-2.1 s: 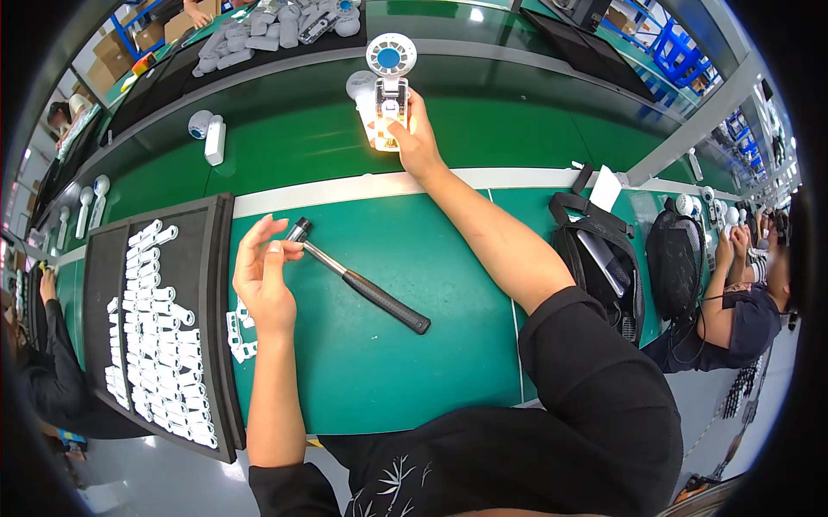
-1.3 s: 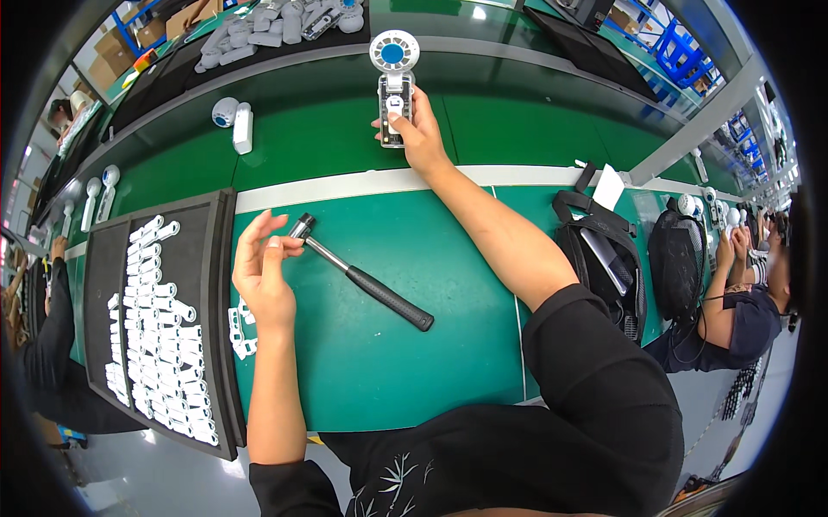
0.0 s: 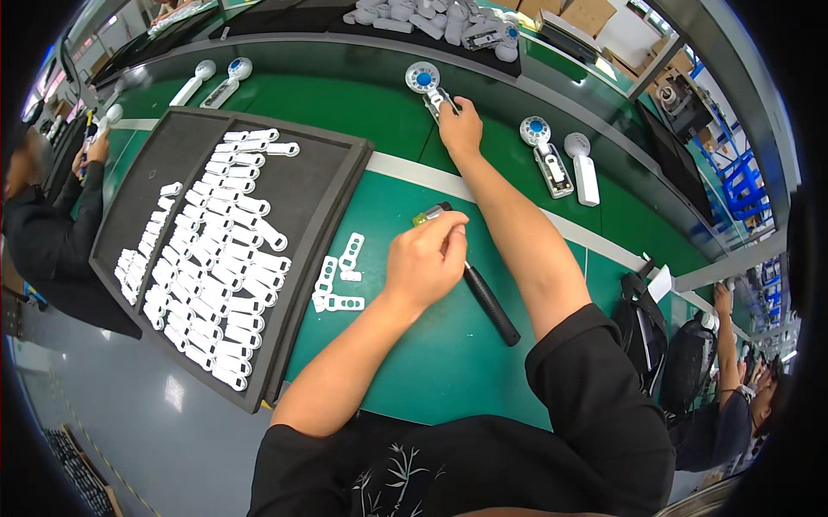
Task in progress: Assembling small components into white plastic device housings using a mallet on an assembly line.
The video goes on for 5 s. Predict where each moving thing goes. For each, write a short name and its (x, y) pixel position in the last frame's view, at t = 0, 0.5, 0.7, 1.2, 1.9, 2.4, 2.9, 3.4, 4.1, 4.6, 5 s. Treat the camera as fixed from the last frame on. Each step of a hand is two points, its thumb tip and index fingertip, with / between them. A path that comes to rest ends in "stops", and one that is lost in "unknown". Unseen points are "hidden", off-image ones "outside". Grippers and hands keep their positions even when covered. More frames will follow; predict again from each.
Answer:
white handheld fan with blue center: (433, 93) (465, 98) (481, 105) (606, 161) stops
white handheld fan with blue center: (228, 84) (228, 84) (228, 84) (228, 84) (228, 84) (228, 84) (228, 84) (228, 84) (228, 84) (357, 98) (407, 73)
left hand: (459, 229)/(464, 224) (461, 226)/(464, 217) (464, 226)/(467, 216) (471, 231)/(472, 230) (479, 238)/(477, 238) (485, 244)/(480, 246) (480, 232)/(473, 240) (511, 244)/(497, 243) (394, 232)/(382, 241) (343, 106)/(322, 99) (411, 102)/(383, 98)
right hand: (439, 103)/(455, 102) (475, 117)/(474, 105) (476, 118)/(475, 110) (417, 135)/(409, 132) (419, 133)/(411, 130) (427, 129)/(419, 124) (420, 130)/(412, 126) (408, 144)/(398, 141) (405, 145)/(396, 142) stops

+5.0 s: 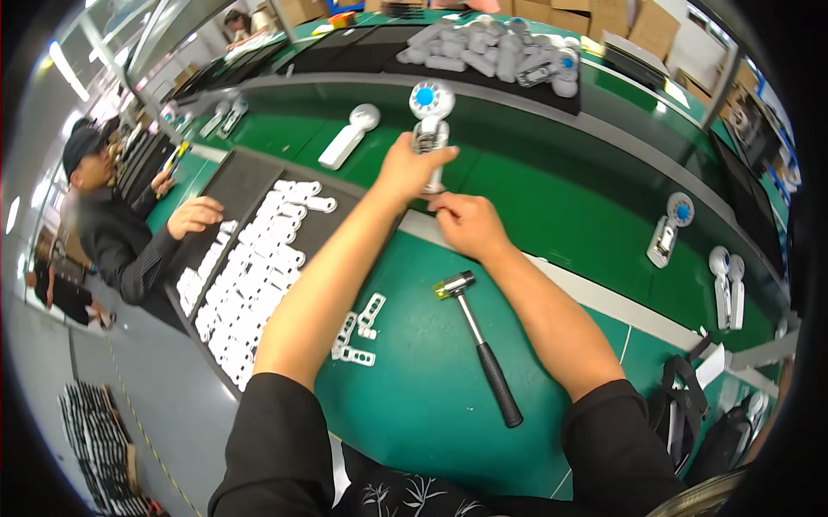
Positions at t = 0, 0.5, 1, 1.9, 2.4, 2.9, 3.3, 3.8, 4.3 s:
white handheld fan with blue center: (431, 132) (312, 301) (269, 305) (357, 246) (395, 260) (413, 263) (370, 238) (367, 247) (386, 260)
small white plastic cover plate: (320, 204) (320, 204) (326, 199) (450, 266) (441, 322) (418, 307) (389, 275) (386, 284) (395, 288)
mallet with black handle and yellow tip: (484, 350) (484, 350) (484, 350) (484, 350) (484, 350) (484, 350) (494, 348) (503, 312) (467, 306)
left hand: (448, 159)/(424, 152) (470, 322)/(418, 259) (450, 313)/(395, 258) (437, 293)/(395, 228) (444, 320)/(380, 242) (442, 314)/(408, 248) (420, 292)/(395, 237) (417, 303)/(397, 244) (427, 311)/(413, 249)
right hand: (441, 212)/(431, 208) (428, 209)/(429, 206) (334, 200)/(343, 185) (481, 266)/(478, 247) (439, 338)/(457, 317) (432, 319)/(450, 300) (465, 308)/(492, 301) (475, 311)/(472, 302) (452, 335)/(453, 326)

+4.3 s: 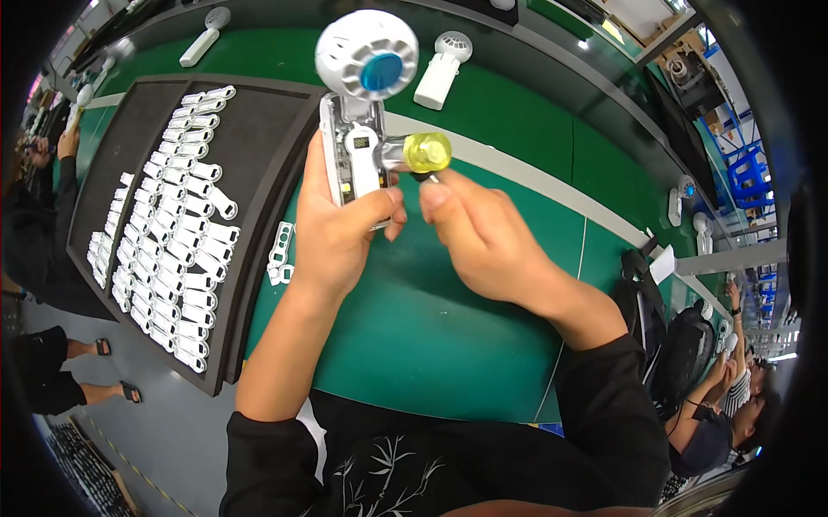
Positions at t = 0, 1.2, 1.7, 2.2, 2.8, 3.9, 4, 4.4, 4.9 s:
white handheld fan with blue center: (360, 116) (432, 98) (436, 82) (436, 82) (502, 102) (553, 133) stops
white handheld fan: (442, 70) (442, 70) (512, 90) (552, 88) (712, 191) stops
white handheld fan with blue center: (204, 37) (204, 37) (204, 37) (204, 37) (204, 37) (204, 37) (204, 37) (204, 37) (342, 33)
small white plastic cover plate: (364, 160) (438, 116) (423, 84) (423, 84) hidden hidden hidden hidden hidden
mallet with black handle and yellow tip: (440, 187) (433, 246) stops
left hand: (399, 193)/(370, 125) (366, 149)/(378, 131) (385, 159)/(400, 142) (388, 159)/(406, 145) (400, 162)/(414, 149) (446, 473)/(524, 322) (467, 476)/(551, 268) (449, 33)/outside (346, 64)/(335, 40)
right hand: (428, 223)/(424, 215) (452, 127)/(430, 138) (495, 100)/(531, 81) (527, 92)/(548, 79) (510, 109)/(519, 83) (488, 123)/(481, 118) (479, 121)/(472, 116) (445, 149)/(438, 141) (432, 140)/(424, 133)

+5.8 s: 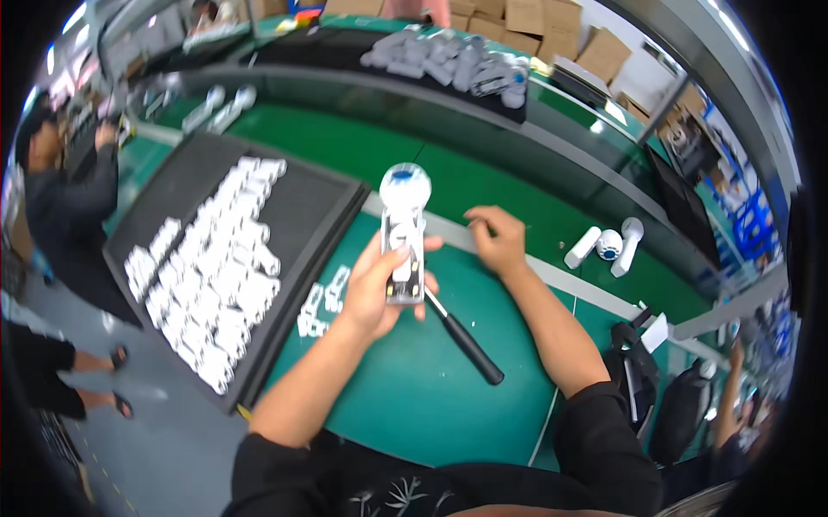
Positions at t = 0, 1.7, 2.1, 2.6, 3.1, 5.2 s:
white handheld fan with blue center: (404, 235) (517, 201) stops
left hand: (402, 251)/(412, 222) (437, 276)/(443, 255) (431, 283)/(441, 265) (431, 283)/(442, 267) (432, 280)/(441, 265) (434, 282)/(435, 295)
right hand: (478, 218)/(470, 213) (427, 227)/(424, 210) (414, 243)/(413, 232) (414, 244)/(412, 233) unknown

